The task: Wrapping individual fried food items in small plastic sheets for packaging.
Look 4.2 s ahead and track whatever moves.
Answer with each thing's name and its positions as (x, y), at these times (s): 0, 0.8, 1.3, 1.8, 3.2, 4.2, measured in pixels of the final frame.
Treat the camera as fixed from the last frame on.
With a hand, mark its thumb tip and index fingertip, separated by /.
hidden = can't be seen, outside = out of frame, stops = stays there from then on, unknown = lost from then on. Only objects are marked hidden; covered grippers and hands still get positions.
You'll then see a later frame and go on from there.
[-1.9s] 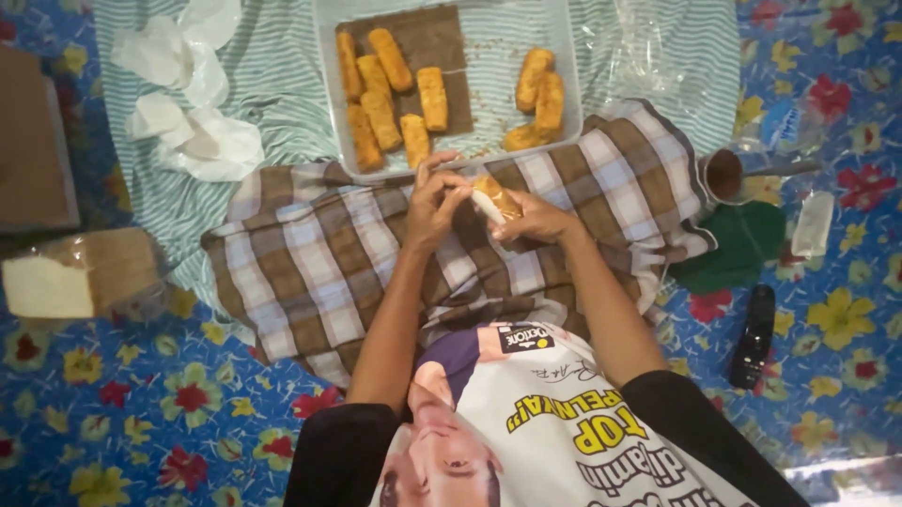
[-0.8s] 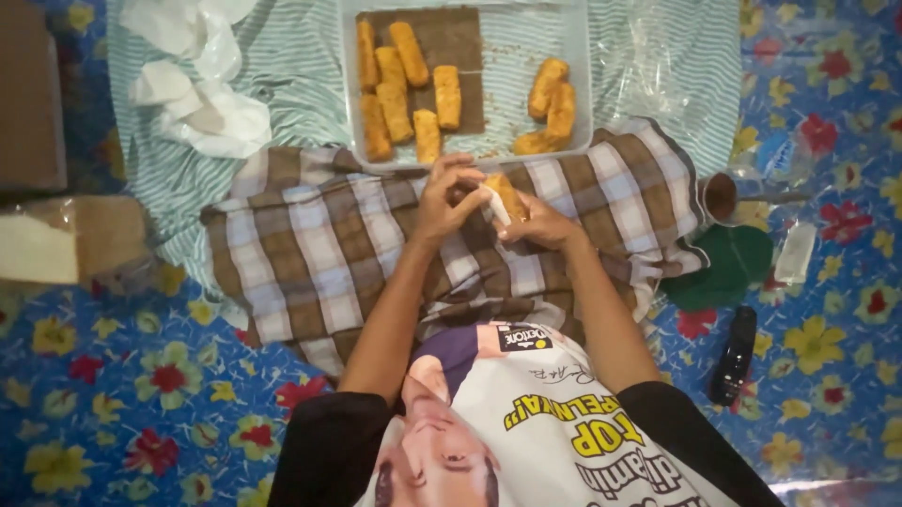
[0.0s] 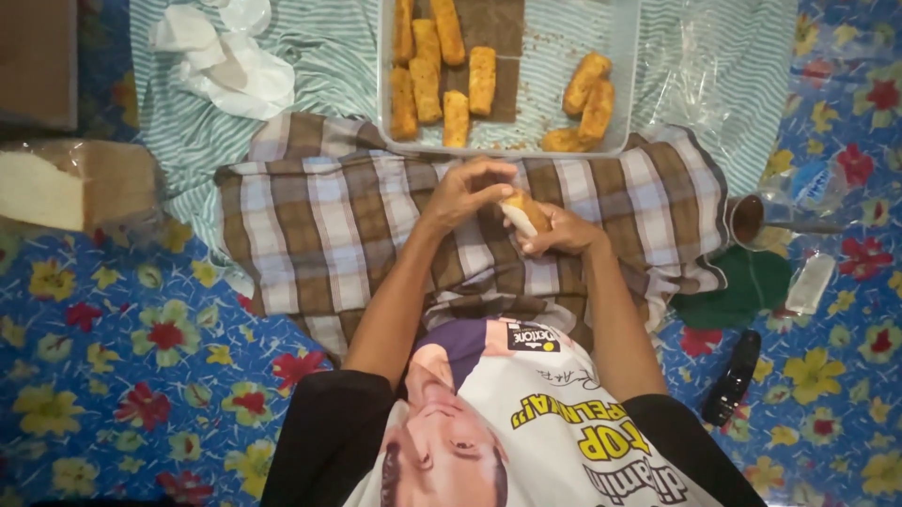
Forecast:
wrapped fried roll with white liner: (524, 213) (519, 215) (529, 203) (526, 202) (531, 198) (531, 145)
left hand: (511, 195)/(513, 173) (504, 175)/(507, 172) (510, 187)/(510, 178) (509, 191)/(511, 178) (506, 178)/(505, 170) (510, 190)/(501, 162)
right hand: (525, 254)/(518, 225) (523, 255)/(513, 227) (524, 239)/(518, 208) (522, 239)/(516, 209) (523, 236)/(517, 208) (516, 164)/(519, 149)

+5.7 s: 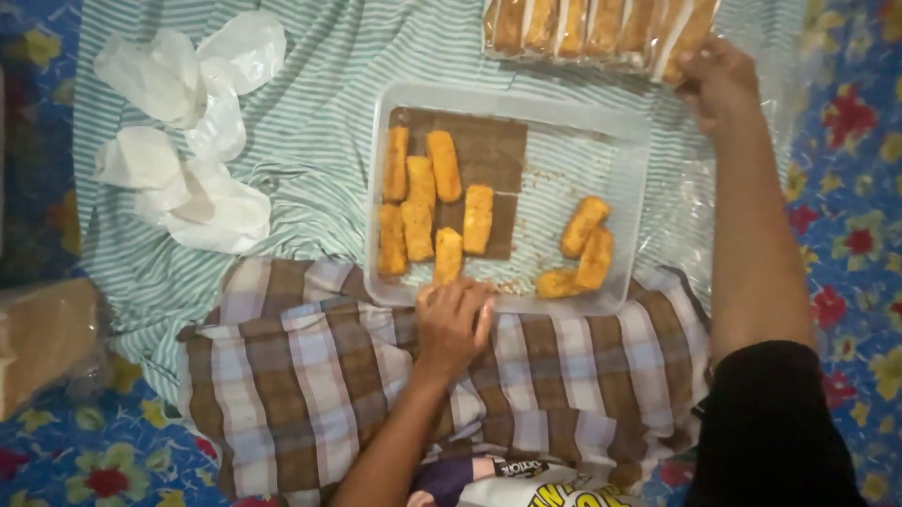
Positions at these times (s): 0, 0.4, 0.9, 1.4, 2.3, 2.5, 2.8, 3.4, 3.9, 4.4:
stack of cream paper liners: outside outside outside outside outside outside outside outside (200, 402) (347, 485)
left hand: (489, 301)/(486, 283) (491, 302)/(488, 281) (489, 304)/(485, 291) (497, 301)/(493, 294) (487, 367)/(501, 323) (321, 324)/(283, 310) outside (9, 345)/outside (185, 411)/(174, 384) (349, 498)/(334, 452)
right hand: (687, 60)/(689, 38) (685, 41)/(687, 36) (696, 61)/(707, 50) (578, 245)/(563, 230) (504, 310)/(546, 256) (518, 315)/(537, 281) (526, 344)/(539, 315) (526, 344)/(531, 321) (467, 374)/(455, 347) (386, 431)/(371, 402)

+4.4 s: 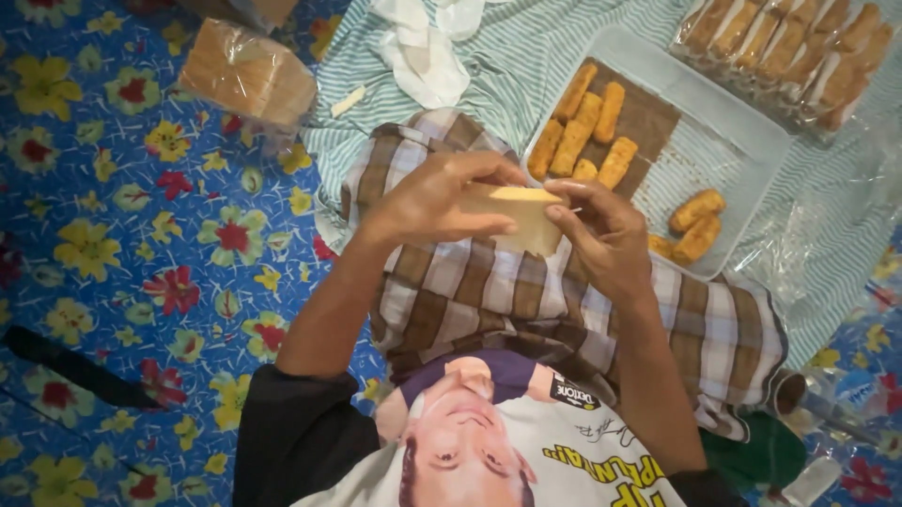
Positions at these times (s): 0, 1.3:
stack of cream paper liners: (519, 218) (475, 219)
left hand: (512, 232)/(526, 184) (476, 209)/(477, 184)
right hand: (546, 214)/(548, 184) (581, 178)/(606, 142)

